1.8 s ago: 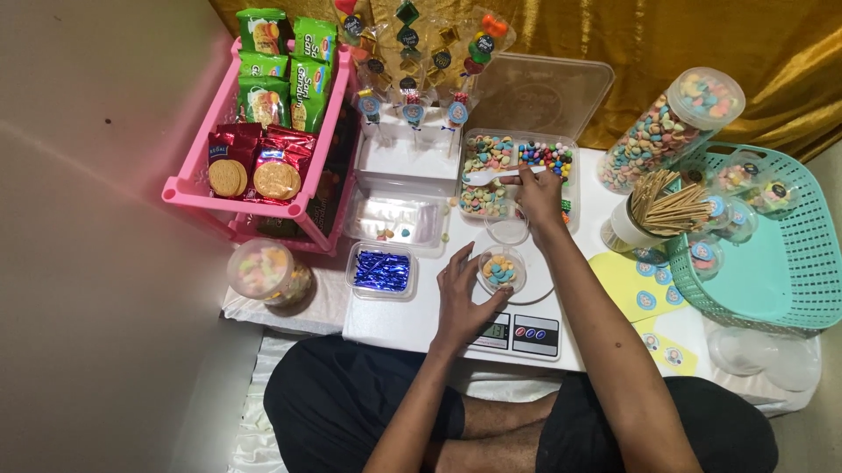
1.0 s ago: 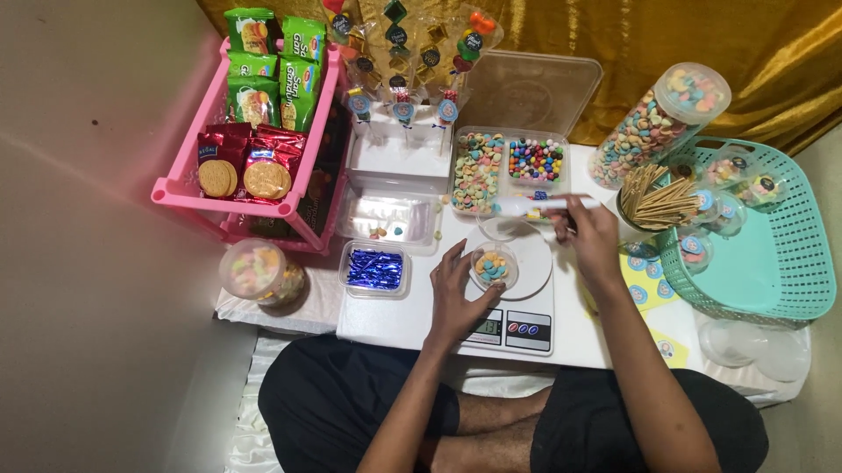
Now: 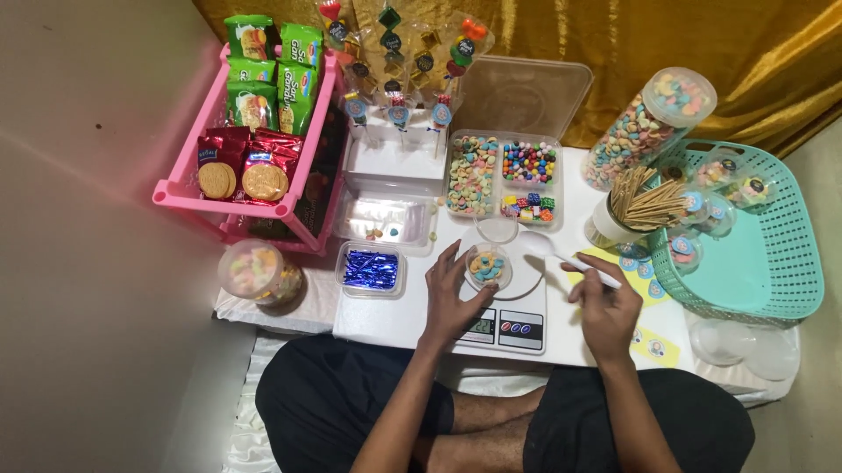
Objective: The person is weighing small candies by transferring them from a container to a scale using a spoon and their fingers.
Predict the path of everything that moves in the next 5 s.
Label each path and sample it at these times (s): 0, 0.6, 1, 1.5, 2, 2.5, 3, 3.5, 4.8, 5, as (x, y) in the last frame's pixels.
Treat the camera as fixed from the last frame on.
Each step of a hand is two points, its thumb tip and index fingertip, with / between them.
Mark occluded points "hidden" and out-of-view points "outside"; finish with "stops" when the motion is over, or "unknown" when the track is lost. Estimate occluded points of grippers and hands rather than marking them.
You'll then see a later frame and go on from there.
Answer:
white plastic spoon: (568, 260) (553, 279) (555, 277) (551, 278) (564, 278) (545, 149) (513, 134) (505, 153) (513, 180) (510, 173)
left hand: (500, 291)/(476, 252) (501, 296)/(476, 254) (495, 294)/(472, 253) (476, 296)/(473, 247) (475, 286)/(470, 250) (472, 274)/(465, 244) (476, 275)/(465, 245) stops
right hand: (588, 270)/(575, 256) (591, 289)/(577, 280) (590, 284)/(575, 273) (586, 283)/(569, 275) (598, 285)/(578, 276) (559, 152)/(547, 149) (529, 135)/(518, 137) (515, 151)/(505, 168) (536, 179)/(523, 184) (526, 175)/(513, 175)

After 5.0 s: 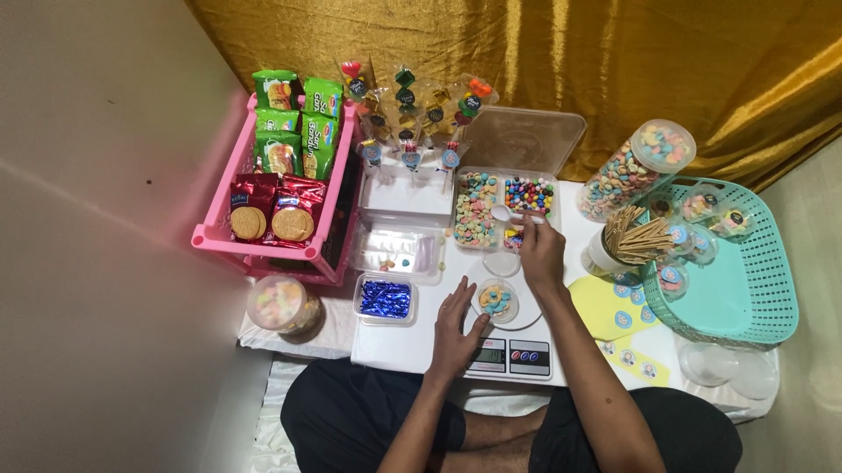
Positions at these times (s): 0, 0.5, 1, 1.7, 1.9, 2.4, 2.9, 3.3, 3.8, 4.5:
white plastic spoon: (516, 215) (502, 223) (501, 219) (498, 220) (503, 217) (496, 222) (505, 222) (507, 215) (497, 217) (510, 209)
right hand: (531, 218)/(519, 217) (512, 223)/(502, 222) (512, 222)/(501, 218) (513, 223)/(500, 219) (516, 222)/(502, 217) (506, 226)/(492, 222) (517, 223)/(503, 221) (520, 215)/(506, 212) (502, 212)/(495, 214) (537, 205)/(526, 219)

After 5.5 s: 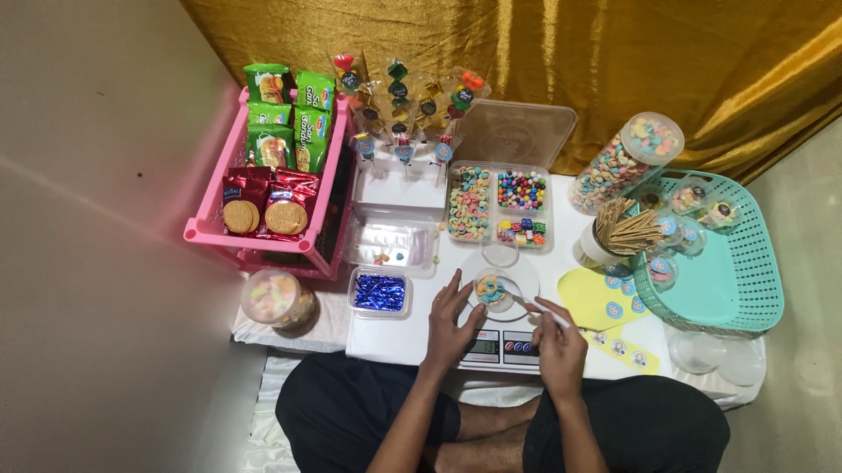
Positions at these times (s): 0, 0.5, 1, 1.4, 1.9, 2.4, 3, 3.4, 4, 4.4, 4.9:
white plastic spoon: (529, 304) (525, 312) (552, 271) (513, 206) (490, 187) (501, 201) (510, 202) (512, 205) (499, 208) stops
right hand: (545, 316)/(536, 301) (537, 327)/(530, 310) (570, 279)/(559, 269) (525, 205)/(516, 203) (489, 196)/(489, 201) (507, 198)/(502, 209) (525, 197)/(518, 210) (525, 203)/(513, 206) (513, 207)/(503, 212) (503, 206)/(498, 216) (517, 206)/(509, 217)

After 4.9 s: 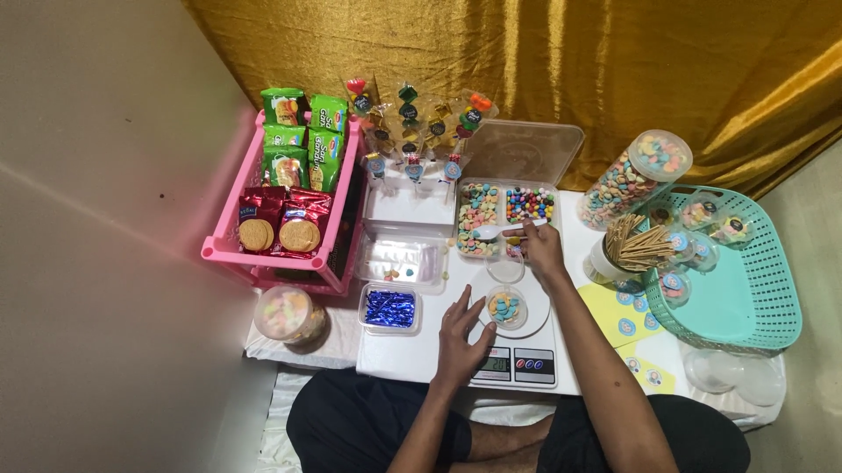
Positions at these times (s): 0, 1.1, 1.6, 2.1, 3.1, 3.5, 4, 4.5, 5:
white plastic spoon: (507, 229) (538, 321) (529, 328) (524, 336) (549, 308) (507, 245) (482, 236) (480, 241) (489, 230)
left hand: (496, 325)/(487, 298) (497, 333)/(485, 302) (506, 340)/(491, 305) (504, 340)/(490, 302) (509, 340)/(487, 299) stops
right hand: (524, 221)/(516, 232) (550, 336)/(542, 320) (539, 347)/(531, 331) (537, 351)/(527, 336) (563, 320)/(553, 306) (514, 247)/(508, 243) (488, 240)/(482, 238) (480, 246)/(472, 242) (497, 232)/(491, 235)

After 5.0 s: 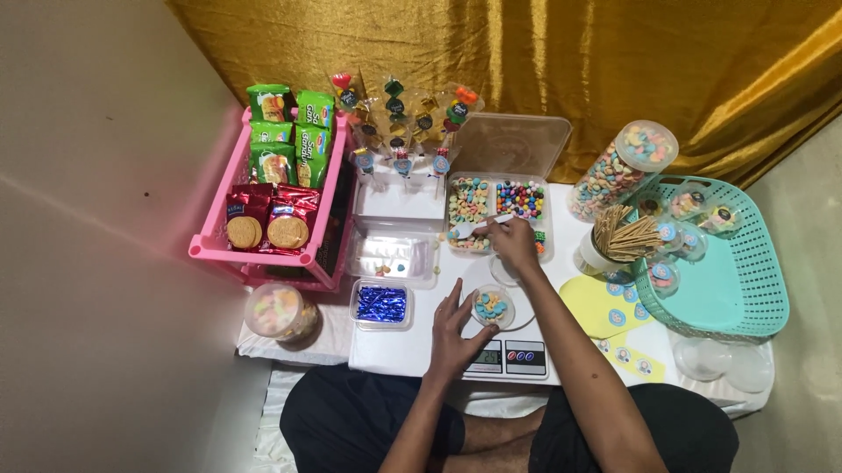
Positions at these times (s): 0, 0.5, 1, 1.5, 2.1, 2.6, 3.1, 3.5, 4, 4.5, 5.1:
white plastic spoon: (480, 225) (482, 226) (484, 227) (490, 225) (483, 229) (487, 231) (493, 226) (498, 229) (529, 296) (531, 313) (530, 319)
right hand: (488, 226)/(482, 230) (490, 225)/(485, 234) (496, 225)/(490, 235) (497, 223)/(494, 227) (490, 227)/(483, 232) (498, 228)/(490, 239) (501, 223)/(498, 228) (513, 221)/(504, 232) (540, 288)/(531, 291) (542, 314)/(531, 307) (541, 327)/(532, 317)

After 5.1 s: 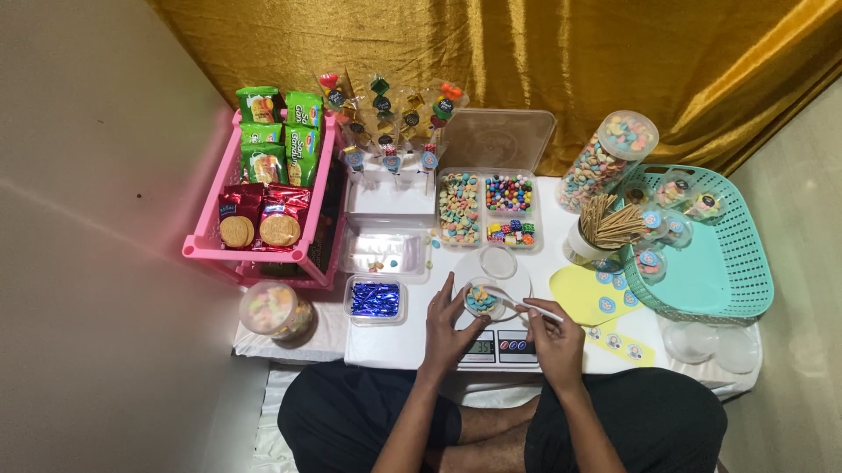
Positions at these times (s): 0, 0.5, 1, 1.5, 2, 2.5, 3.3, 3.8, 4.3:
white plastic spoon: (521, 305) (514, 307) (513, 306) (516, 246) (491, 204) (485, 197) (515, 251) (520, 304) (513, 319)
right hand: (532, 312)/(522, 303) (520, 320)/(514, 307) (527, 315)/(520, 303) (533, 250)/(524, 244) (491, 205)/(486, 203) (493, 197)/(485, 205) (532, 247)/(521, 258) (530, 313)/(519, 300) (518, 332)/(513, 315)

